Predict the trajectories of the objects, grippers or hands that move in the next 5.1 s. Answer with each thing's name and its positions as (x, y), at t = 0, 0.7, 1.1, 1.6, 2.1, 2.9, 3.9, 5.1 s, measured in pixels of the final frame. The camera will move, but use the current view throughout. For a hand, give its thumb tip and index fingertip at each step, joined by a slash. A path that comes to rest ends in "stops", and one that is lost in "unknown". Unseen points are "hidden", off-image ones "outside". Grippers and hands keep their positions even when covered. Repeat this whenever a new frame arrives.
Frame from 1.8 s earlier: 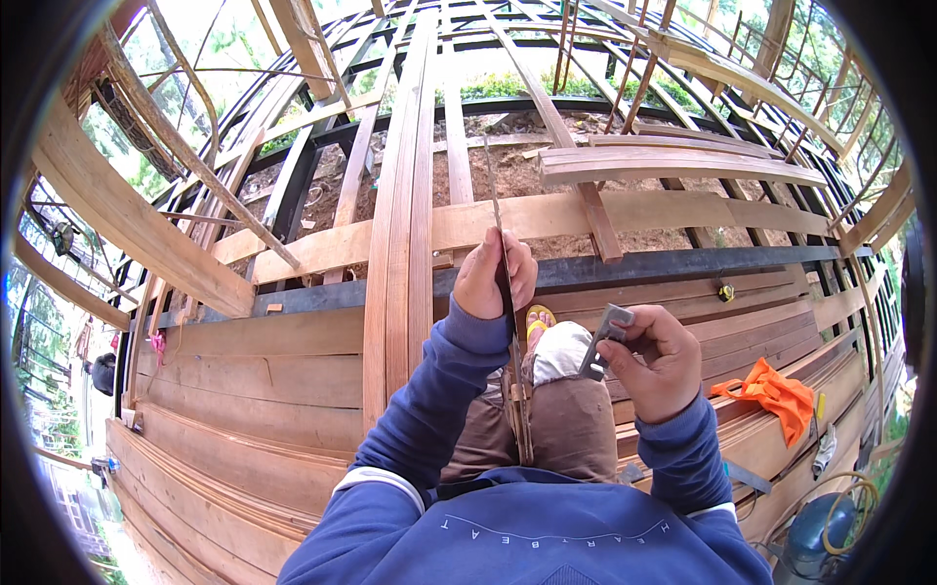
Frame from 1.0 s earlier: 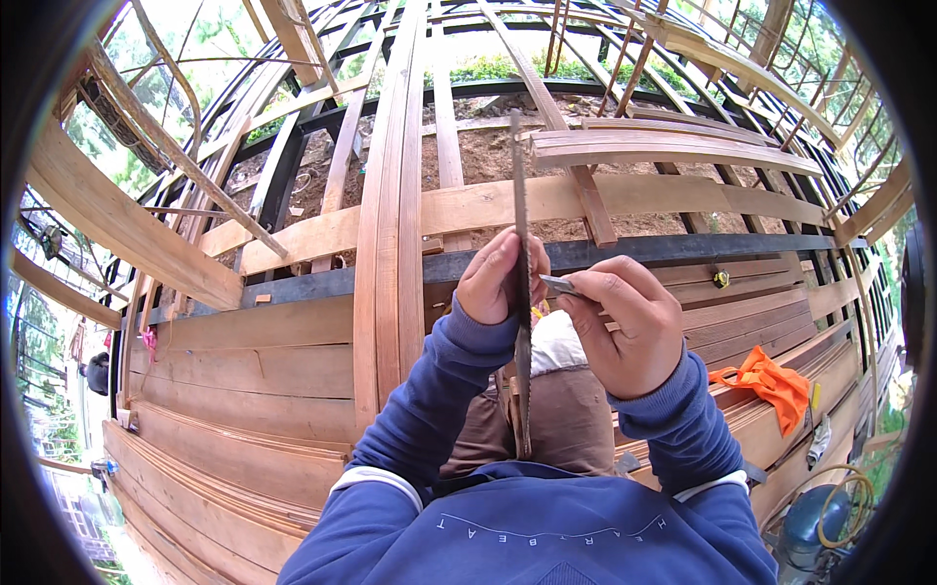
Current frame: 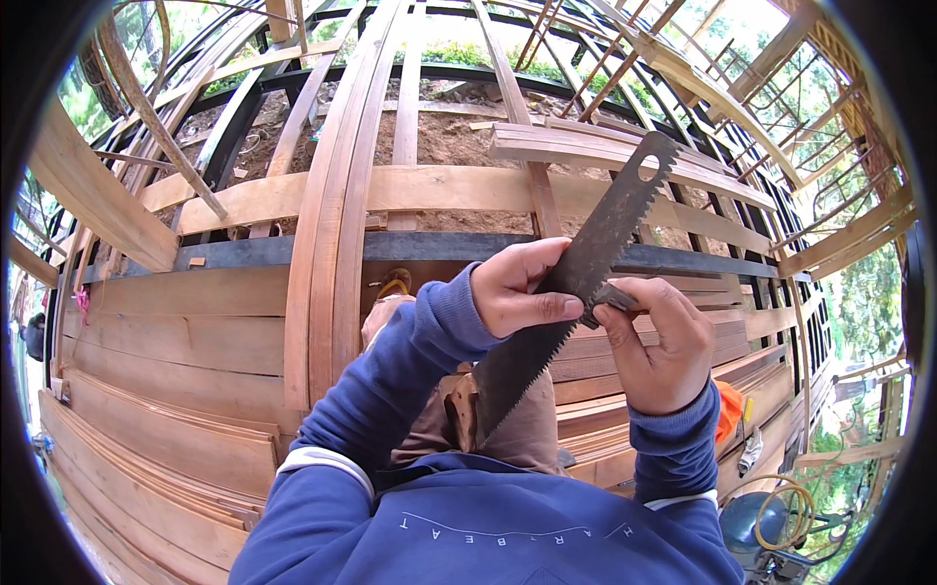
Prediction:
hand saw with wooden handle: (565, 292) (575, 291) (572, 289) (569, 289) (557, 287) (477, 276) (546, 292) (576, 295)
small notched metal saw-setting tool: (608, 297) (614, 302) (611, 301) (605, 303) (594, 297) (574, 308) (588, 304) (607, 310)
left hand: (580, 310)/(601, 271) (593, 315)/(609, 282) (588, 315)/(604, 281) (585, 316)/(597, 282) (573, 308)/(585, 276) (462, 205)/(483, 261) (549, 272)/(567, 270) (582, 330)/(598, 283)
right hand: (610, 308)/(619, 287) (620, 300)/(630, 296) (614, 300)/(623, 293) (613, 298)/(621, 291) (603, 297)/(610, 293) (581, 313)/(589, 302) (591, 311)/(601, 302) (613, 311)/(623, 305)

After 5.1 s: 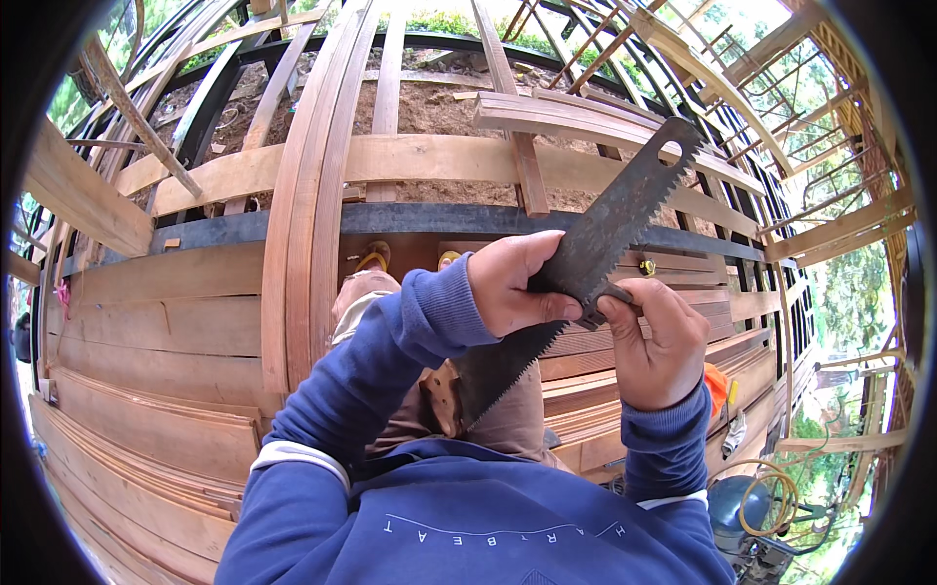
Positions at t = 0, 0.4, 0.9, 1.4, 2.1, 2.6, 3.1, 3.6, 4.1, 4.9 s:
hand saw with wooden handle: (568, 278) (559, 278) (525, 265) (476, 256) (530, 269) (485, 258) (517, 267) (542, 277) (545, 279) (536, 278)
small notched metal saw-setting tool: (603, 297) (595, 301) (585, 297) (553, 304) (576, 310) (542, 312) (562, 303) (582, 305) (581, 303) (572, 300)
left hand: (575, 317)/(592, 265) (571, 318)/(586, 270) (529, 257)/(548, 255) (468, 207)/(478, 256) (537, 290)/(541, 278) (481, 267)/(481, 269) (518, 305)/(539, 266) (548, 310)/(567, 260) (554, 319)/(570, 266) (546, 313)/(556, 268)
right hand: (609, 298)/(621, 292) (602, 300)/(612, 294) (593, 300)/(600, 294) (557, 314)/(569, 299) (583, 317)/(593, 308) (546, 321)/(558, 313) (565, 310)/(574, 294) (585, 313)/(593, 298) (584, 307)/(596, 300) (575, 302)/(587, 296)

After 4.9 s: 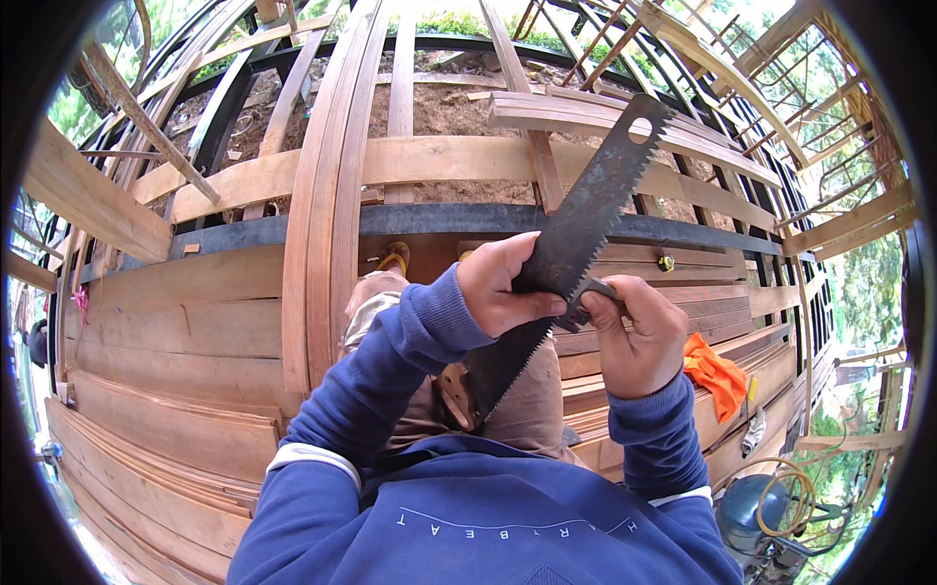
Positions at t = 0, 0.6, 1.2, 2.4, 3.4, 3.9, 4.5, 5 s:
hand saw with wooden handle: (550, 273) (471, 255) (480, 258) (452, 313) (452, 312) (455, 234) (570, 262) (585, 293)
small notched metal saw-setting tool: (586, 294) (555, 330) (549, 314) (515, 370) (514, 367) (539, 340) (679, 281) (677, 279)
left hand: (561, 307)/(570, 263) (453, 196)/(475, 250) (465, 199)/(484, 251) (432, 198)/(444, 224) (432, 202)/(444, 228) (434, 148)/(452, 173) (596, 214)/(595, 221) (618, 254)/(602, 262)
right hand: (589, 296)/(601, 290) (562, 327)/(566, 315) (546, 328)/(557, 308) (514, 370)/(519, 362) (513, 365)/(520, 363) (541, 342)/(548, 333) (682, 286)/(699, 274) (675, 292)/(696, 272)

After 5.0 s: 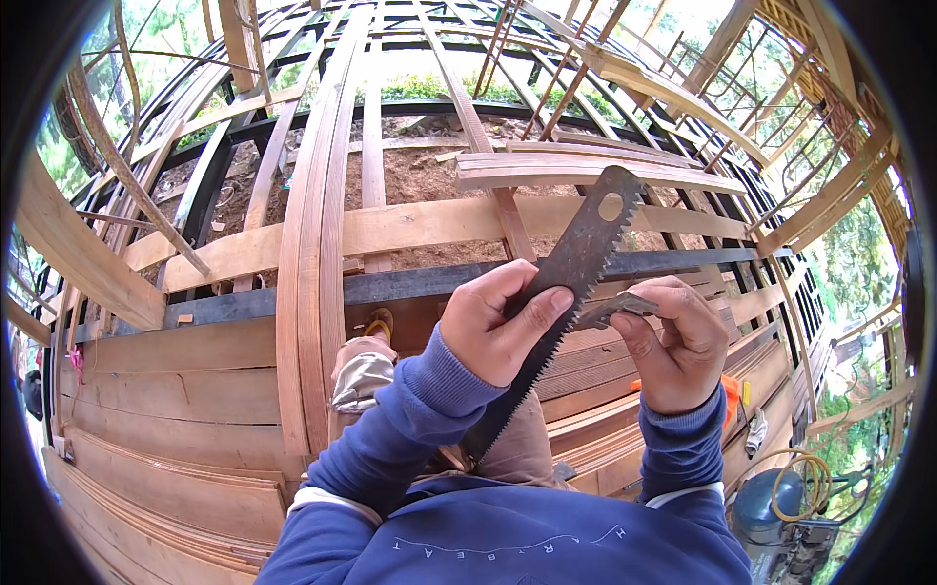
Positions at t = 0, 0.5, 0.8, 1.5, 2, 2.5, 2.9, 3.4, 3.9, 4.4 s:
small notched metal saw-setting tool: (615, 307) (619, 314) (621, 312) (611, 317) (601, 328) (608, 327) (603, 320) (595, 310) (586, 309) (582, 307)
left hand: (562, 296)/(551, 305) (570, 300)/(557, 313) (570, 302)/(562, 310) (564, 298)/(563, 305) (568, 306)/(565, 309) (559, 343)/(577, 303) (566, 338)/(576, 301) (561, 334)/(562, 307) (550, 330)/(565, 289) (551, 330)/(554, 298)
right hand: (615, 319)/(631, 298) (615, 326)/(633, 307) (618, 322)/(635, 304) (611, 327)/(627, 304) (597, 336)/(607, 317) (598, 336)/(613, 317) (596, 332)/(609, 319) (590, 324)/(601, 311) (585, 321)/(596, 309) (577, 320)/(591, 309)

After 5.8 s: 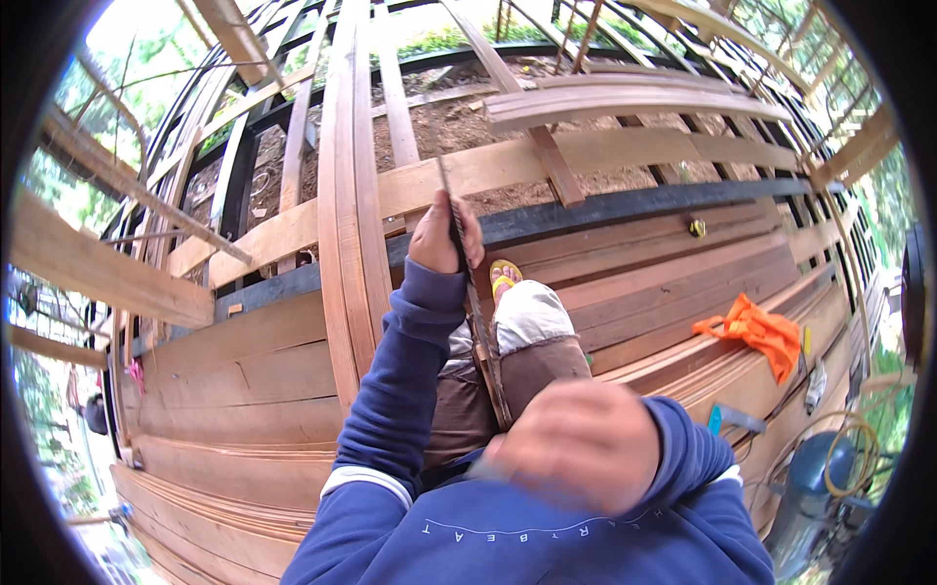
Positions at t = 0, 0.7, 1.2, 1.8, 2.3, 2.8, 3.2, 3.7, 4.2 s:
hand saw with wooden handle: (470, 292) (482, 313) (486, 297) (487, 280) (507, 284) (527, 262) (527, 261) (555, 274) (561, 279)
small notched metal saw-setting tool: (490, 468) (556, 347) (527, 299) (505, 256) (501, 245) (526, 244) (556, 276) (586, 308) (590, 312)
left hand: (431, 193)/(463, 222) (449, 231)/(476, 260) (459, 232)/(485, 261) (464, 223)/(490, 258) (479, 230)/(513, 248) (502, 229)/(517, 247) (527, 291)/(536, 251) (556, 321)/(562, 292) (562, 326)/(564, 302)
right hand: (525, 466)/(511, 449) (553, 350)/(552, 334) (532, 314)/(535, 293) (514, 267)/(516, 253) (515, 254)/(512, 241) (530, 256)/(532, 247) (554, 286)/(555, 275) (582, 315)/(588, 296) (585, 317)/(594, 305)

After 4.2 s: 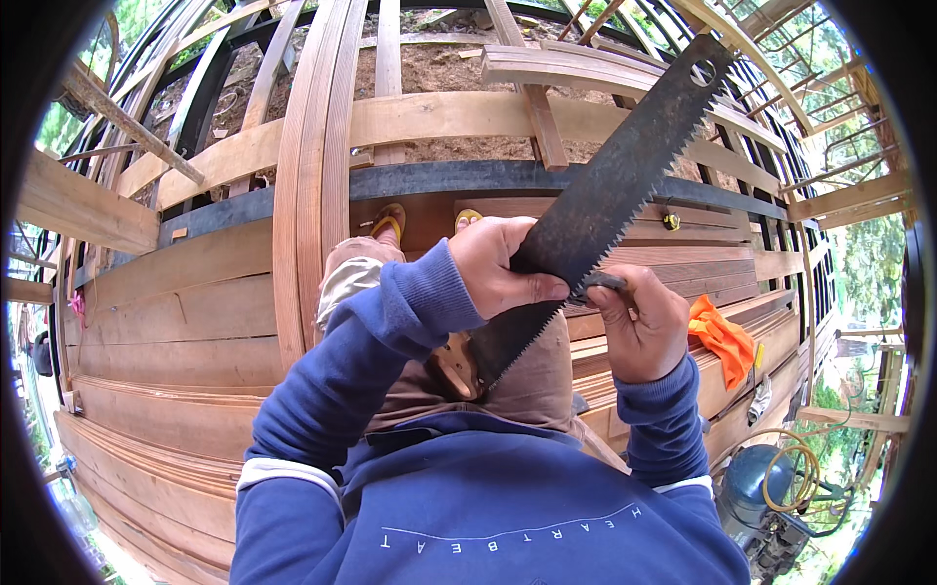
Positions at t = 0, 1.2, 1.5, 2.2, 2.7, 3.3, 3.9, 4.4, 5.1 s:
hand saw with wooden handle: (571, 240) (561, 229) (555, 227) (479, 201) (452, 240) (460, 239) (481, 237) (490, 228) (486, 224)
small notched metal saw-setting tool: (599, 284) (583, 277) (581, 274) (576, 301) (518, 315) (496, 258) (483, 229) (488, 225) (500, 226)
left hand: (565, 294)/(568, 267) (554, 290)/(557, 265) (551, 287)/(553, 267) (457, 174)/(479, 227) (434, 158)/(452, 202) (442, 157)/(460, 204) (463, 161)/(487, 198) (470, 159)/(486, 195) (489, 179)/(507, 199)
right hand: (593, 289)/(604, 277) (580, 282)/(590, 273) (577, 280)/(587, 272) (582, 295)/(586, 280) (515, 324)/(518, 299) (501, 272)/(502, 253) (496, 242)/(498, 230) (494, 239)/(501, 233) (503, 235)/(514, 238)

